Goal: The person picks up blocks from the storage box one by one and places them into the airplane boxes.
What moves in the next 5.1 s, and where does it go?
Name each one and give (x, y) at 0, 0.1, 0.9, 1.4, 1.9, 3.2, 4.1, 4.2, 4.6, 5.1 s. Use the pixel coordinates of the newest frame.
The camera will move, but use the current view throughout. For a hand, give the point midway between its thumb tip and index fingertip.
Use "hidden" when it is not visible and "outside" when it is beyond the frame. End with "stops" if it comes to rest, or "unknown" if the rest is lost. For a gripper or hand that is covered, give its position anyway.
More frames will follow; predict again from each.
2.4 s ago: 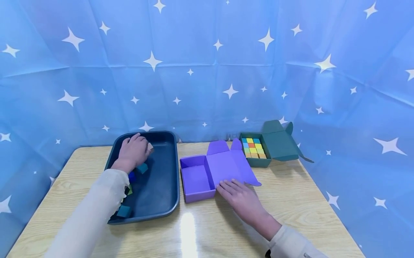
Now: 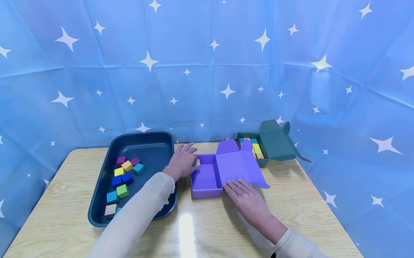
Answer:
teal block: (138, 169) (138, 169) (138, 169) (138, 169) hidden (139, 168) (141, 162) (143, 160) (158, 155) (188, 153)
left hand: (202, 166) (202, 166) (202, 163) (180, 151) (154, 153) (141, 167) (145, 165) (147, 164) (163, 157) (192, 155)

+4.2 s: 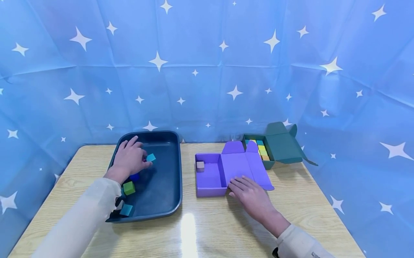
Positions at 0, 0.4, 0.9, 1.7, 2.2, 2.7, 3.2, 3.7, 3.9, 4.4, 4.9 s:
teal block: (151, 158) (166, 154) (195, 153) (209, 161) (209, 164) stops
left hand: (153, 162) (169, 156) (198, 155) (211, 162) (212, 164) (211, 165) (207, 160) (181, 151) (166, 150) (145, 156) (142, 161)
right hand: (234, 190) (234, 190) (234, 190) (233, 190) (233, 190) (233, 190) (232, 189) (237, 187) (242, 186) (239, 189) (239, 189)

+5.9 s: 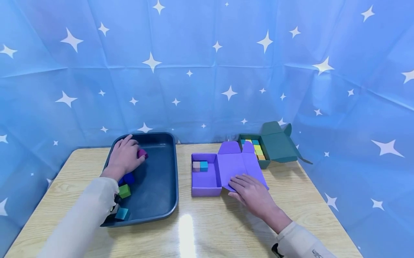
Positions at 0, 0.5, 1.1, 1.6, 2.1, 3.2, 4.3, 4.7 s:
magenta block: (142, 155) (161, 151) (203, 158) (212, 163) (212, 164) (214, 168) stops
left hand: (146, 154) (166, 151) (207, 159) (216, 162) (217, 163) (217, 167) (146, 151) (134, 161)

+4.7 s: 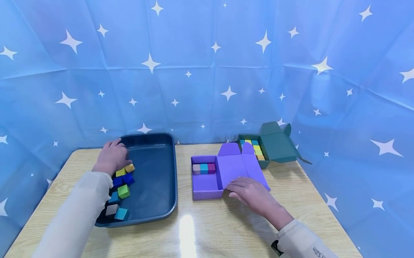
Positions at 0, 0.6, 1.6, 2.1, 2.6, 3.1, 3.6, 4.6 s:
orange block: (129, 168) (129, 168) (133, 162) (160, 156) (188, 162) (198, 171) (198, 174) (198, 175)
left hand: (133, 161) (132, 164) (135, 164) (163, 157) (191, 162) (203, 172) stops

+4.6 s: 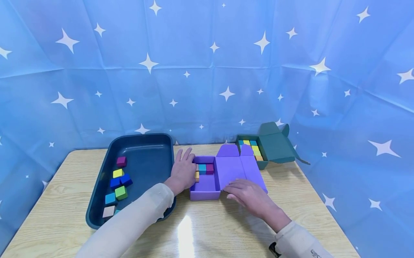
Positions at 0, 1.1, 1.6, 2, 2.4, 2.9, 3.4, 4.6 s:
magenta block: (122, 162) (122, 162) (122, 162) (122, 162) (122, 161) (122, 162) (123, 160) (187, 161)
left hand: (201, 175) (146, 152) (126, 159) (124, 161) (126, 161) (129, 161) (129, 159) (193, 162)

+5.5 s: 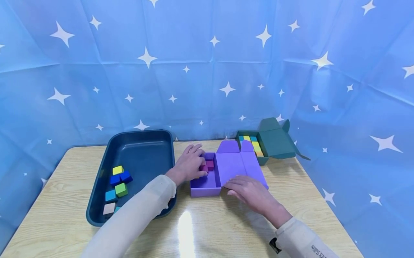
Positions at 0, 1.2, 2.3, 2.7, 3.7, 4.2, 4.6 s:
dark blue block: (125, 177) (125, 177) (125, 177) (126, 177) (137, 162) (168, 155) (193, 160)
left hand: (210, 170) (208, 172) (132, 168) (132, 175) (142, 161) (175, 155) (199, 160)

